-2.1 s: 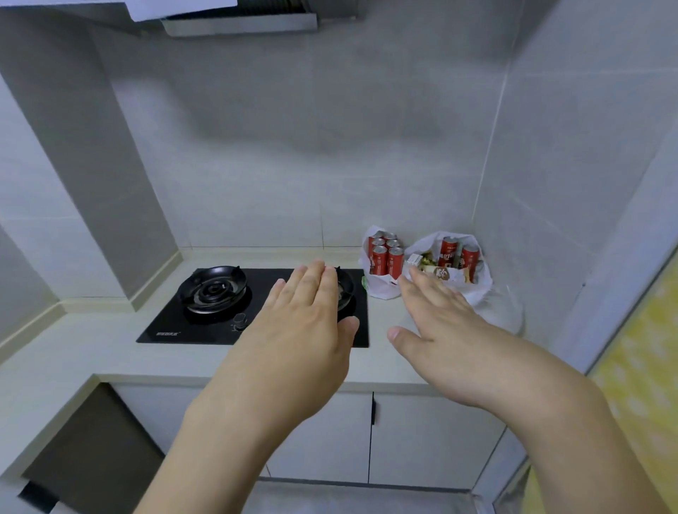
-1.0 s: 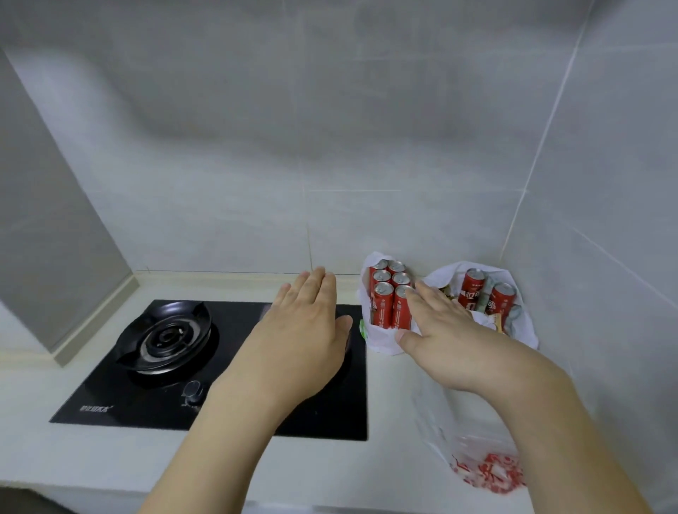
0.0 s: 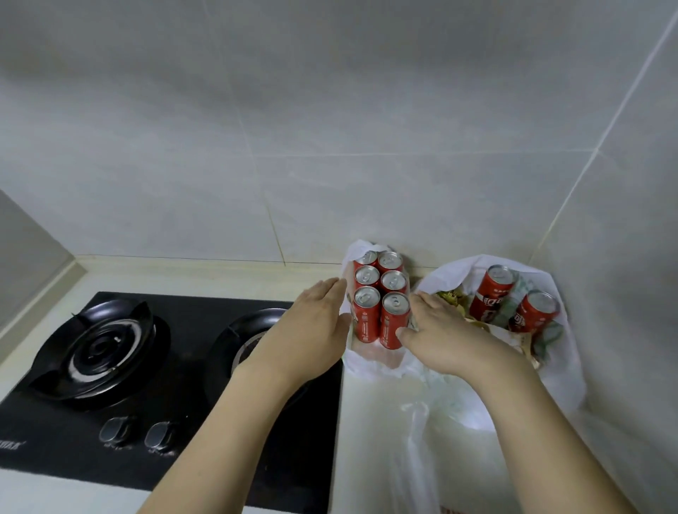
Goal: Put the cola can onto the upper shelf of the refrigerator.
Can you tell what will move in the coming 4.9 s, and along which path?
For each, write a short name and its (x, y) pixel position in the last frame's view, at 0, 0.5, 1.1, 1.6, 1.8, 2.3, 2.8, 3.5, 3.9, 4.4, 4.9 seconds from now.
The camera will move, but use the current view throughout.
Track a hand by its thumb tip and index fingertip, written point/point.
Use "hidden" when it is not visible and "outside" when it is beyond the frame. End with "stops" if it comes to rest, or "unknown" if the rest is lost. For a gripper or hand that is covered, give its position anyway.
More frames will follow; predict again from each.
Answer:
red cola can: (367, 315) (367, 311) (366, 312) (357, 305) (349, 285) (297, 295) (111, 403) outside hidden hidden hidden
red cola can: (394, 320) (394, 316) (394, 319) (399, 305) (406, 291) (395, 297) (233, 364) outside hidden hidden hidden
left hand: (347, 307)/(348, 281) (368, 310)/(368, 289) (376, 312)/(366, 288) (366, 302)/(355, 283) (353, 281)/(343, 259) (305, 281)/(282, 247) (87, 358)/(54, 334) unknown
right hand: (396, 321)/(409, 285) (394, 312)/(398, 296) (381, 318)/(397, 306) (387, 299)/(402, 290) (394, 280)/(410, 261) (376, 260)/(391, 238) (159, 337)/(181, 307) unknown

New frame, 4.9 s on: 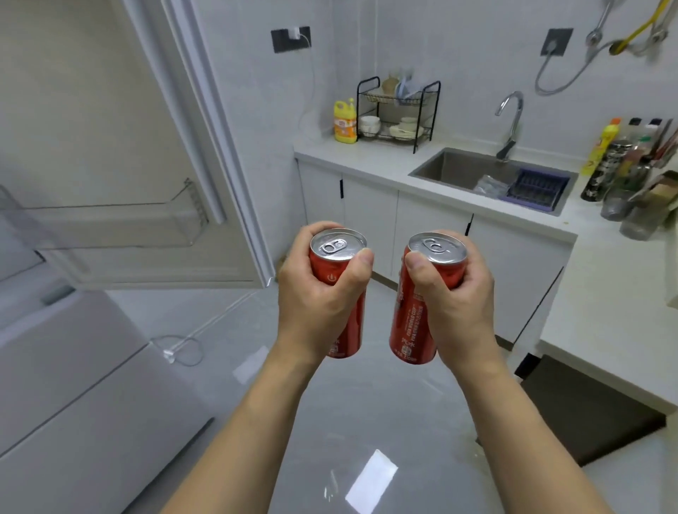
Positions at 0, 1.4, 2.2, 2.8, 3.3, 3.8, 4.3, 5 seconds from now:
red cola can: (340, 293) outside outside outside outside outside outside outside
red cola can: (426, 298) outside outside outside outside outside outside outside
left hand: (366, 250)/(345, 233) outside outside outside outside outside outside outside
right hand: (411, 259)/(420, 243) outside outside outside outside outside outside outside

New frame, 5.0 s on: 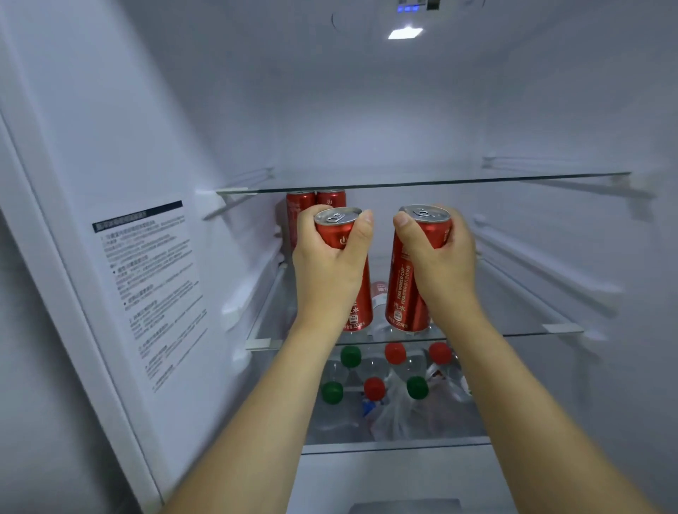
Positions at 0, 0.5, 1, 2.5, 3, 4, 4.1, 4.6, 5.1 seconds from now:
red cola can: (346, 268) (355, 254) (358, 246) (363, 223) (363, 222) (359, 228) stops
red cola can: (416, 268) (410, 253) (406, 244) (390, 223) stops
left hand: (367, 216)/(336, 206) (377, 205)/(348, 206) (377, 199)/(346, 195) (370, 217)/(348, 183) (366, 221)/(345, 188) (359, 225)/(337, 189) (358, 226)/(334, 189) (340, 245)/(312, 202) (296, 323)/(256, 254)
right hand: (402, 214)/(418, 210) (394, 204)/(407, 210) (397, 201)/(408, 204) (384, 204)/(393, 193) (385, 210)/(407, 191) (395, 223)/(419, 213) (400, 224)/(423, 216) (410, 267)/(430, 247) (371, 334)/(392, 277)

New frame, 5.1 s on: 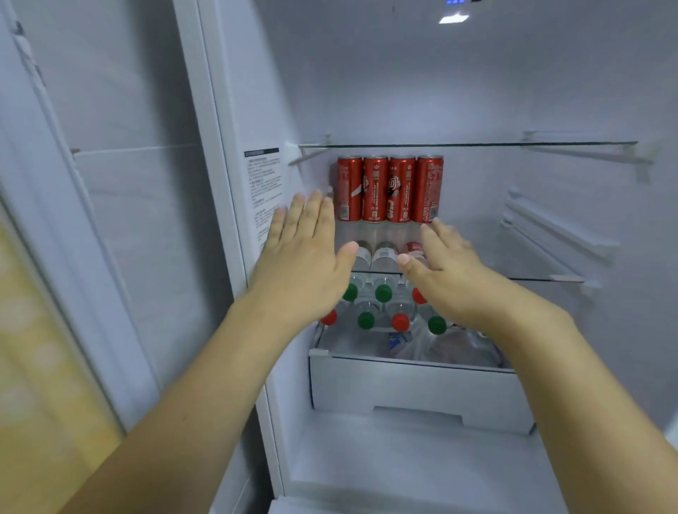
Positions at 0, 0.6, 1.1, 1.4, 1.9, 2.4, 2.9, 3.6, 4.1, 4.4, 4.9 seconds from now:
left hand: (348, 236)/(323, 190) (246, 393)/(207, 324) outside outside unknown
right hand: (400, 251)/(420, 218) (317, 385)/(326, 322) outside/(185, 430) outside unknown

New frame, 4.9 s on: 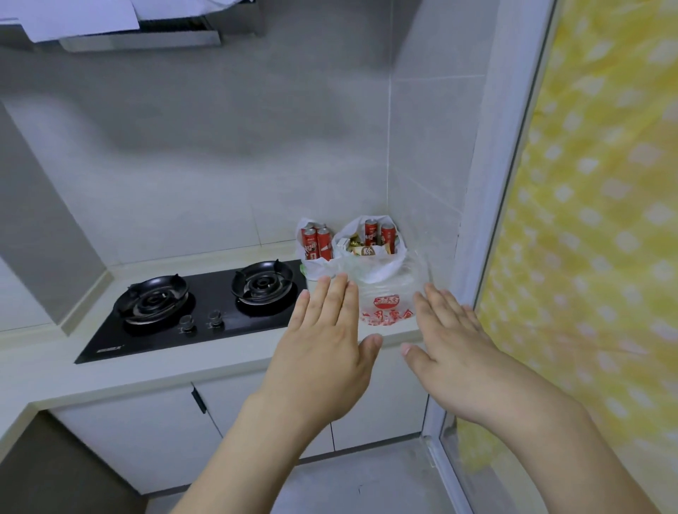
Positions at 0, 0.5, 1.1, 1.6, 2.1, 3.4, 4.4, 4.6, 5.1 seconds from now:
left hand: (374, 323)/(349, 269) (366, 298)/(343, 252) (373, 258)/(350, 224) (353, 238)/(334, 207) (332, 218)/(319, 192) (312, 199)/(301, 183) (314, 225)/(310, 221) (312, 230)/(305, 226) (316, 237)/(305, 232)
right hand: (402, 333)/(414, 281) (390, 305)/(401, 263) (395, 267)/(399, 232) (373, 245)/(379, 214) (354, 224)/(361, 201) (328, 201)/(333, 187) (326, 226)/(326, 221) (323, 233)/(326, 229) (318, 242)/(327, 236)

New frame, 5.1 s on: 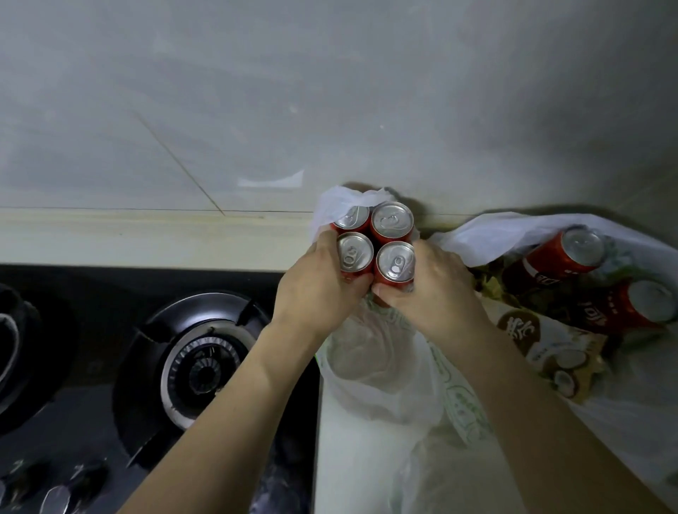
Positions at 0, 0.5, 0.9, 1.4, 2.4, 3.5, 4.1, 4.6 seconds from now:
red cola can: (356, 264) (354, 271) (311, 296) hidden hidden hidden hidden hidden
red cola can: (394, 272) (402, 280) (448, 307) hidden hidden hidden hidden hidden
left hand: (369, 270)/(341, 233) (375, 275)/(341, 243) (363, 353)/(275, 265) unknown
right hand: (374, 287)/(407, 258) (377, 295)/(403, 268) (412, 367)/(482, 265) unknown

